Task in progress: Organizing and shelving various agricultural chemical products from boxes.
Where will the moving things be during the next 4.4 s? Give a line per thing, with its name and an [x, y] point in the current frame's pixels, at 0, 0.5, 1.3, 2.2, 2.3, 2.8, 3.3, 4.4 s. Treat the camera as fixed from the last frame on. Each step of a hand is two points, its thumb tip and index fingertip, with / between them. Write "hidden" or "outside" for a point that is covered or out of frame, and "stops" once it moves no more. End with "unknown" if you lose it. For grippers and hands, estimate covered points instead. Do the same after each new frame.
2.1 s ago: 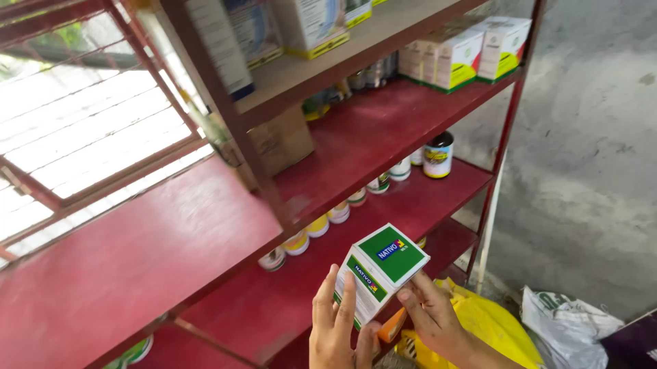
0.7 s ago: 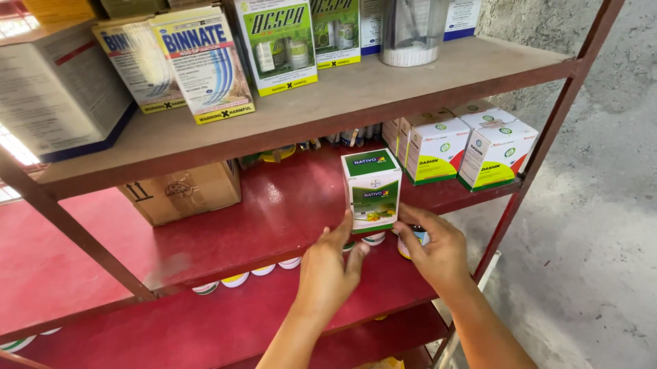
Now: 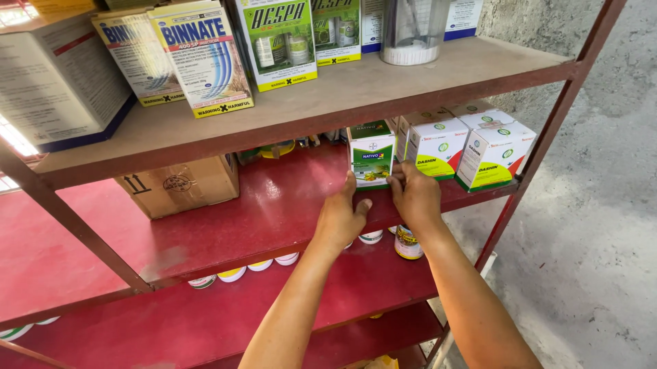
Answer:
left hand: [369, 203]/[349, 170] [369, 207]/[348, 172] outside outside outside outside outside outside
right hand: [390, 176]/[395, 171] [390, 177]/[395, 170] outside outside outside outside outside outside

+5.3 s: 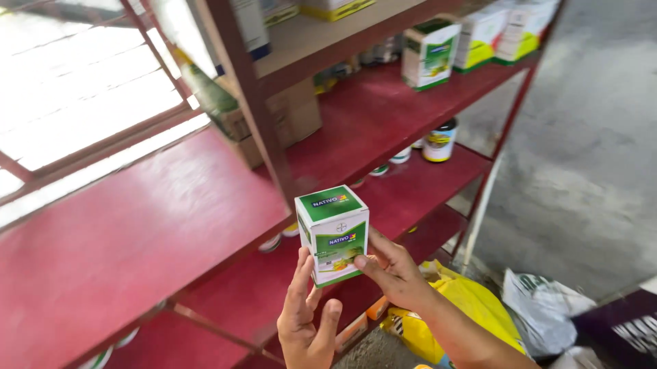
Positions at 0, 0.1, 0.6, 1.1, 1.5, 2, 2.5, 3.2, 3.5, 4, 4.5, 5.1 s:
green and white Nativo box: [334, 235] [350, 216] [415, 137] [452, 72] [445, 66] [443, 64] [444, 51] stops
left hand: [333, 300]/[306, 259] [347, 279]/[325, 238] [424, 195]/[394, 148] [476, 105]/[447, 66] [463, 95]/[439, 64] [464, 89]/[437, 61] [461, 138]/[449, 117] outside outside outside outside outside
right hand: [356, 258]/[350, 218] [372, 244]/[372, 202] [437, 166]/[444, 126] [470, 91]/[469, 56] [465, 84]/[465, 50] [463, 83]/[467, 50] [462, 136]/[478, 96] [329, 348]/[315, 299] outside outside outside outside

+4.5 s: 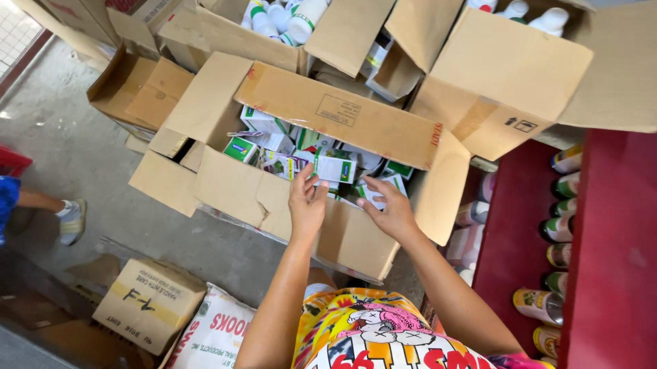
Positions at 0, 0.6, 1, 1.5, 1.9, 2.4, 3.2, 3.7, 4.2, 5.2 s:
green and white Nativo box: [335, 168] [339, 171] [345, 167] [405, 176] [522, 291] outside hidden hidden hidden hidden
left hand: [325, 184]/[311, 165] [327, 152]/[320, 155] [332, 158]/[330, 161] [368, 172]/[376, 167] [464, 277]/[483, 264] outside unknown
right hand: [360, 202]/[365, 176] [345, 168]/[363, 162] [353, 171]/[365, 165] [429, 183]/[439, 177] [523, 294]/[600, 307] outside unknown

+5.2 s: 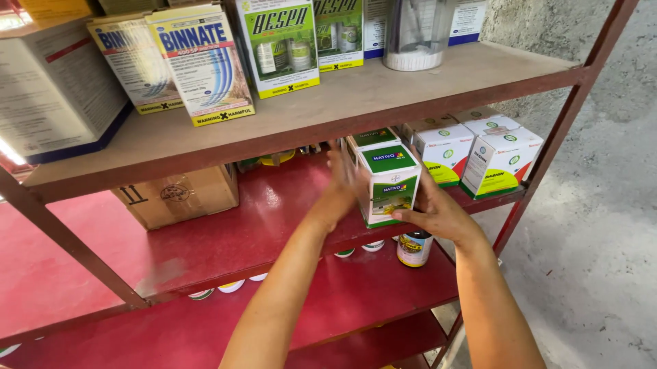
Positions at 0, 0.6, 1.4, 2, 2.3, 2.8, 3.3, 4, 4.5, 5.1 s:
green and white Nativo box: [371, 144] [376, 137] [382, 137] [382, 150] stops
green and white Nativo box: [388, 184] [386, 181] [393, 174] [398, 168] [401, 170] [406, 178] stops
left hand: [367, 170]/[333, 141] [346, 135]/[373, 136] [357, 151]/[355, 140] [353, 143]/[356, 140] [354, 149]/[350, 147] [221, 327]/[218, 283] outside outside outside outside
right hand: [396, 216]/[408, 151] [390, 211]/[402, 160] [401, 198]/[411, 174] [405, 190]/[416, 168] [400, 199]/[427, 165] [247, 333]/[255, 290] outside outside outside outside

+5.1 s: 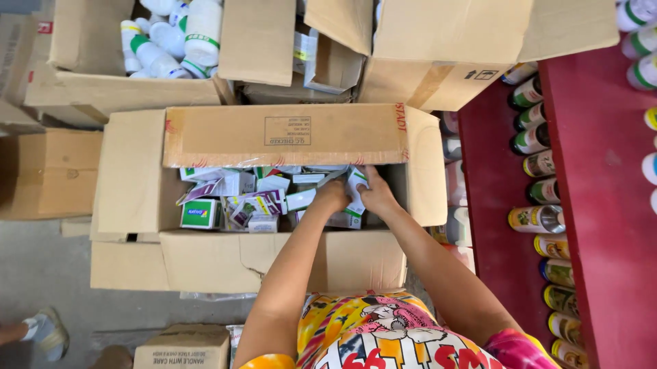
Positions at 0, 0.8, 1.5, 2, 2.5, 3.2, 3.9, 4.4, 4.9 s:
green and white Nativo box: [355, 191] [369, 181] [427, 218] outside outside outside hidden hidden hidden
left hand: [350, 199]/[343, 181] [353, 200]/[364, 187] [400, 231]/[407, 186] outside/[595, 316] outside outside unknown
right hand: [357, 186]/[360, 155] [361, 197]/[386, 173] [461, 216]/[475, 182] outside outside outside unknown

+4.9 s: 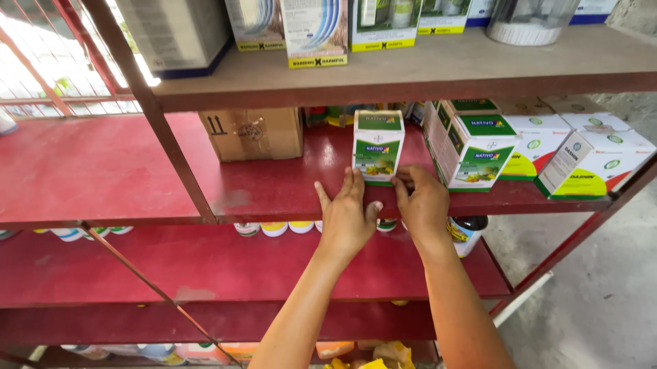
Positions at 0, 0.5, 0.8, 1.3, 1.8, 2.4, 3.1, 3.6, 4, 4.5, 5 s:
left hand: [378, 205]/[353, 170] [250, 298]/[247, 272] outside/[63, 368] outside outside outside outside outside outside outside outside
right hand: [395, 178]/[399, 172] [265, 290]/[263, 284] [99, 366]/[96, 360] outside outside outside outside outside outside outside [10, 336]/[43, 295]

